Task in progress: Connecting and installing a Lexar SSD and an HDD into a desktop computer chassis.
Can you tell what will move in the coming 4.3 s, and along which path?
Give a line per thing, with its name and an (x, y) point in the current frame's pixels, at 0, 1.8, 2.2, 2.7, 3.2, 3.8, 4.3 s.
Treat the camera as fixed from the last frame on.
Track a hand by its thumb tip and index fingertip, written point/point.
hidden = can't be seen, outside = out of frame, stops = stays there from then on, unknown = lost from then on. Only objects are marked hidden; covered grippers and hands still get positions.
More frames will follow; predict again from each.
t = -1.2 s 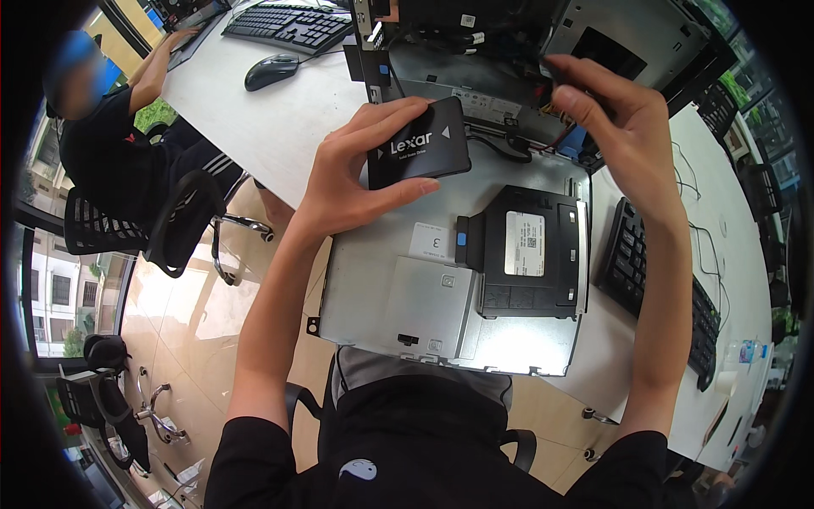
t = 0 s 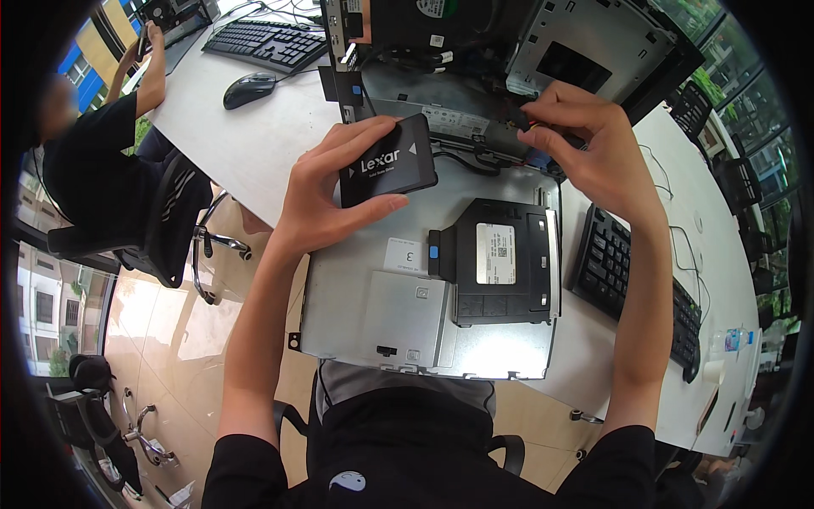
multicolored SATA power cable: (524, 123) (470, 173) (471, 175) (472, 172) (472, 172) (468, 178) (469, 162)
left hand: (399, 203)/(391, 122) (398, 211)/(404, 127) (405, 211)/(410, 133) (406, 209)/(409, 130) (405, 211)/(410, 132) (403, 214)/(412, 139) (403, 209)/(405, 132)
right hand: (530, 134)/(521, 112) (473, 196)/(468, 166) (478, 194)/(474, 165) (478, 192)/(476, 164) (477, 187)/(478, 167) (472, 194)/(475, 174) (477, 171)/(478, 145)

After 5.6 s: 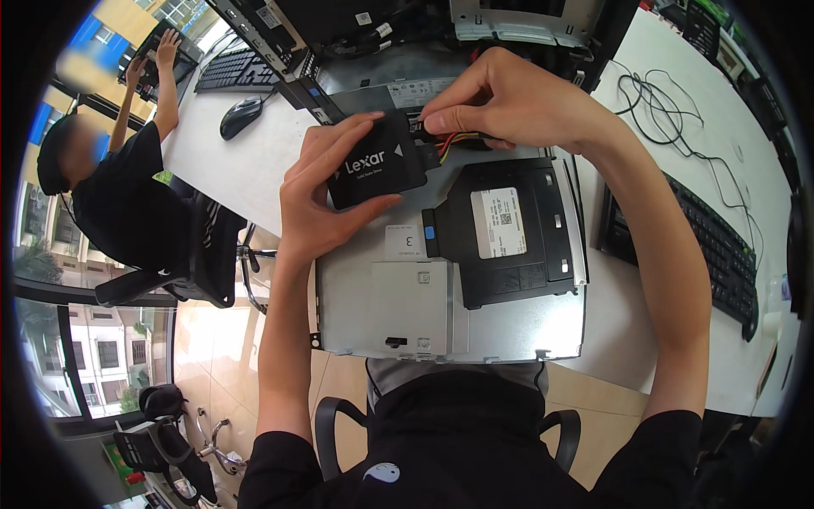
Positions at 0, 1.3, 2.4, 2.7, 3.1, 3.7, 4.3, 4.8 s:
SATA data cable with metal clip: (420, 125) (428, 139) (430, 139) (428, 136) (457, 138) (454, 135) (458, 137) (451, 129)
right hand: (427, 124)/(427, 123) (437, 138)/(428, 132) (443, 136)/(425, 130) (438, 130)/(423, 127) (459, 128)/(456, 129) (455, 125)/(452, 128) (464, 133)/(458, 127) (461, 127)/(454, 121)

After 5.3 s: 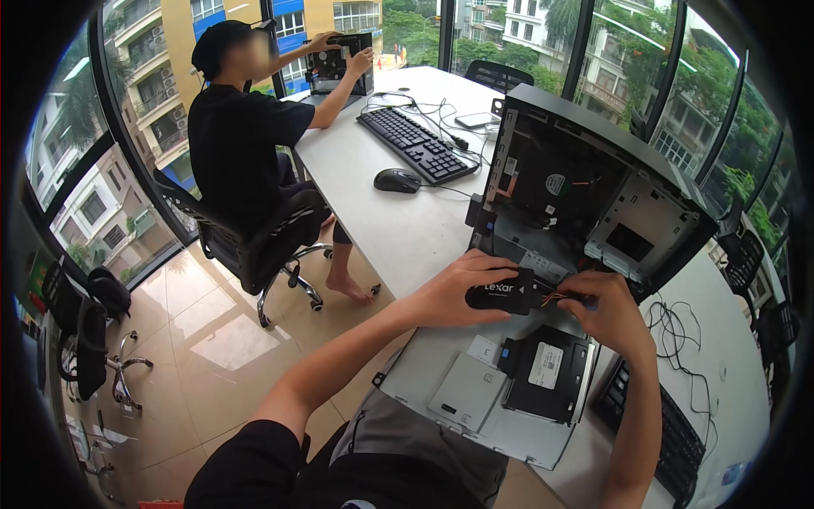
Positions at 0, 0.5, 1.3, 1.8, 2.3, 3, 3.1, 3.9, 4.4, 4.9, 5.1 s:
black Lexar SSD: (500, 290) (502, 295) (522, 300) stops
black drive in caddy with blue tab: (544, 372) (544, 372) (544, 372) (547, 367) (569, 351) (569, 287) (565, 282) (557, 263) (558, 253) (585, 286) (592, 281)
left hand: (500, 318)/(517, 272) (487, 319)/(505, 277) (501, 402)/(531, 331) (506, 402)/(541, 322) (531, 400)/(537, 286) (519, 323)/(528, 322) (518, 320)/(522, 327) (507, 301)/(519, 284) (511, 288)/(500, 302) (540, 323)/(520, 332) (539, 313)/(526, 314)
right hand: (564, 307)/(562, 292) (580, 314)/(586, 287) (574, 401)/(594, 316) (549, 413)/(567, 327) (574, 402)/(592, 297) (604, 332)/(604, 305) (597, 326)/(597, 330) (611, 322)/(601, 307) (629, 309)/(641, 261) (593, 353)/(639, 258) (599, 345)/(645, 258)

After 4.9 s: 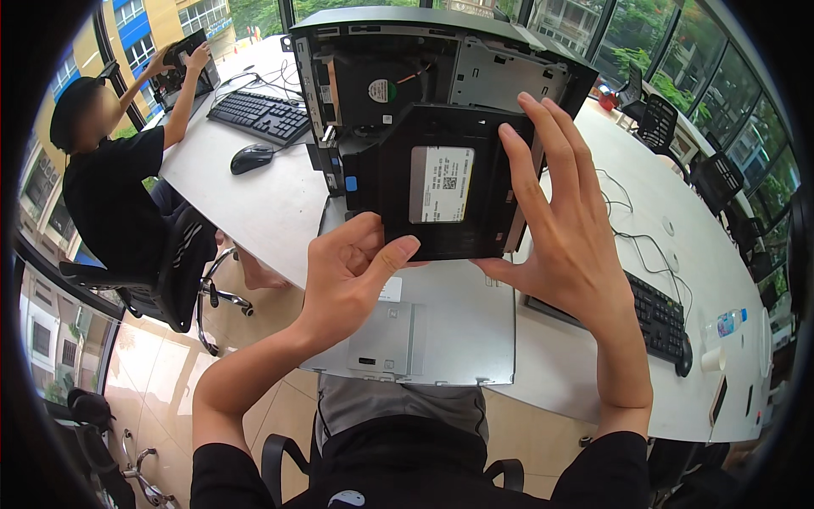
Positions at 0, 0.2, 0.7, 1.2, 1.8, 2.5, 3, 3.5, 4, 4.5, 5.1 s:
black Lexar SSD: (377, 224) (377, 224) (377, 224) (377, 224) (377, 224) (377, 224) (377, 224) (386, 207) (379, 161) (377, 159) (369, 160)
multicolored SATA power cable: (439, 207) (439, 207) (439, 207) (439, 207) (439, 207) (439, 207) (439, 207) (436, 204) (436, 173) (427, 175) (420, 177)
black drive in caddy with blue tab: (445, 183) (454, 175) (500, 114) (493, 106) (502, 105) stops
left hand: (411, 240)/(395, 258) (411, 231)/(400, 236) (438, 107)/(440, 6) (427, 126)/(459, 18) (447, 123)/(451, 19) (454, 114)/(446, 14) (390, 242)/(397, 178) (368, 238)/(382, 208) (361, 180)/(376, 166) (381, 184)/(381, 166) (383, 186)/(384, 175)
right hand: (497, 251)/(495, 129) (500, 240)/(505, 127) (519, 176)/(539, 82) (515, 163)/(536, 82) (516, 164)/(543, 86) (563, 128)/(566, 105) (564, 140)/(563, 118) (455, 231)/(445, 208) (476, 196)/(468, 183) (461, 190)/(460, 177) (455, 196)/(457, 167)

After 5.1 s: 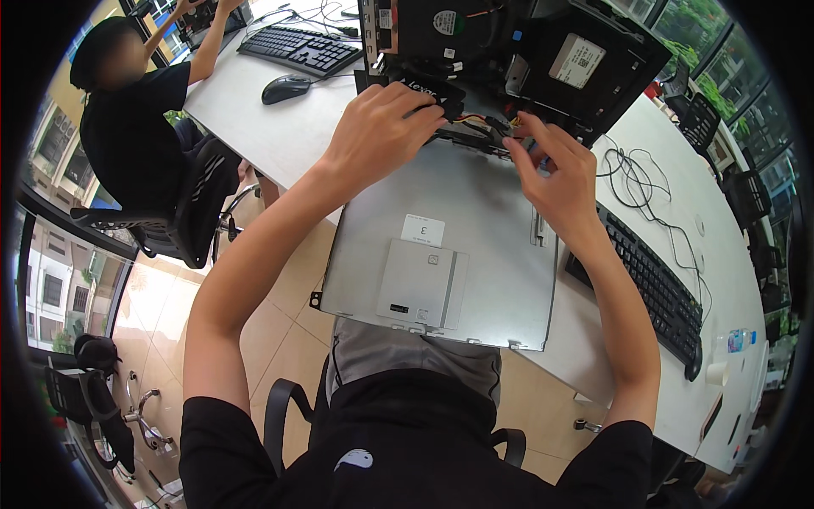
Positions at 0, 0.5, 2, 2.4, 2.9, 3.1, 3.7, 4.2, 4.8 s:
computer side panel: (443, 241) (443, 241) (466, 130) (483, 95) (486, 72) stops
left hand: (432, 124)/(435, 113) (437, 134)/(439, 109) (279, 110)/(297, 62) outside outside outside outside outside outside
right hand: (511, 145)/(516, 115) (537, 176)/(545, 146) (659, 197)/(672, 182) (678, 99)/(681, 85) (649, 68)/(652, 61) (636, 63)/(660, 51) (628, 32)/(631, 28) (626, 30)/(637, 26) (629, 36)/(634, 28)

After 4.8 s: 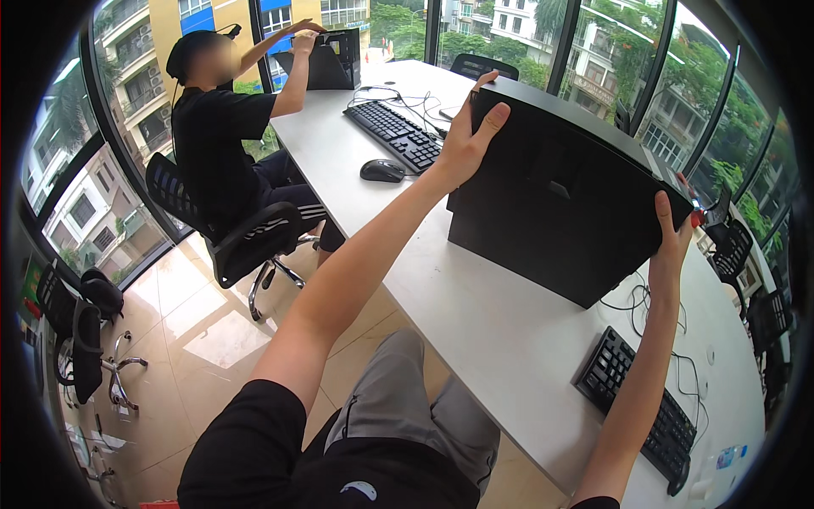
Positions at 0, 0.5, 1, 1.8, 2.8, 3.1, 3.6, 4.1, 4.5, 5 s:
computer side panel: (551, 206) (555, 205) (551, 204) (524, 218) hidden hidden hidden hidden hidden hidden
black desktop computer chassis: (560, 191) (563, 191) (561, 190) (563, 215) (527, 212) (508, 213) (510, 215) (485, 187) (480, 183) (479, 192)
left hand: (508, 109)/(496, 78) (500, 175)/(464, 134) (532, 246)/(504, 180) (485, 222)/(468, 161) (503, 199)/(509, 200) (512, 120)/(500, 134) (573, 141)/(539, 112) (496, 121)/(488, 69) (482, 124)/(480, 61) (463, 138)/(480, 70)
right hand: (664, 189)/(673, 174) (673, 189)/(654, 188) (677, 191)/(658, 192) (656, 293)/(668, 210) (595, 245)/(565, 208) (550, 268)/(565, 221) (511, 275)/(535, 233) (517, 236)/(505, 266) (679, 201)/(647, 237) (659, 218)/(650, 247)

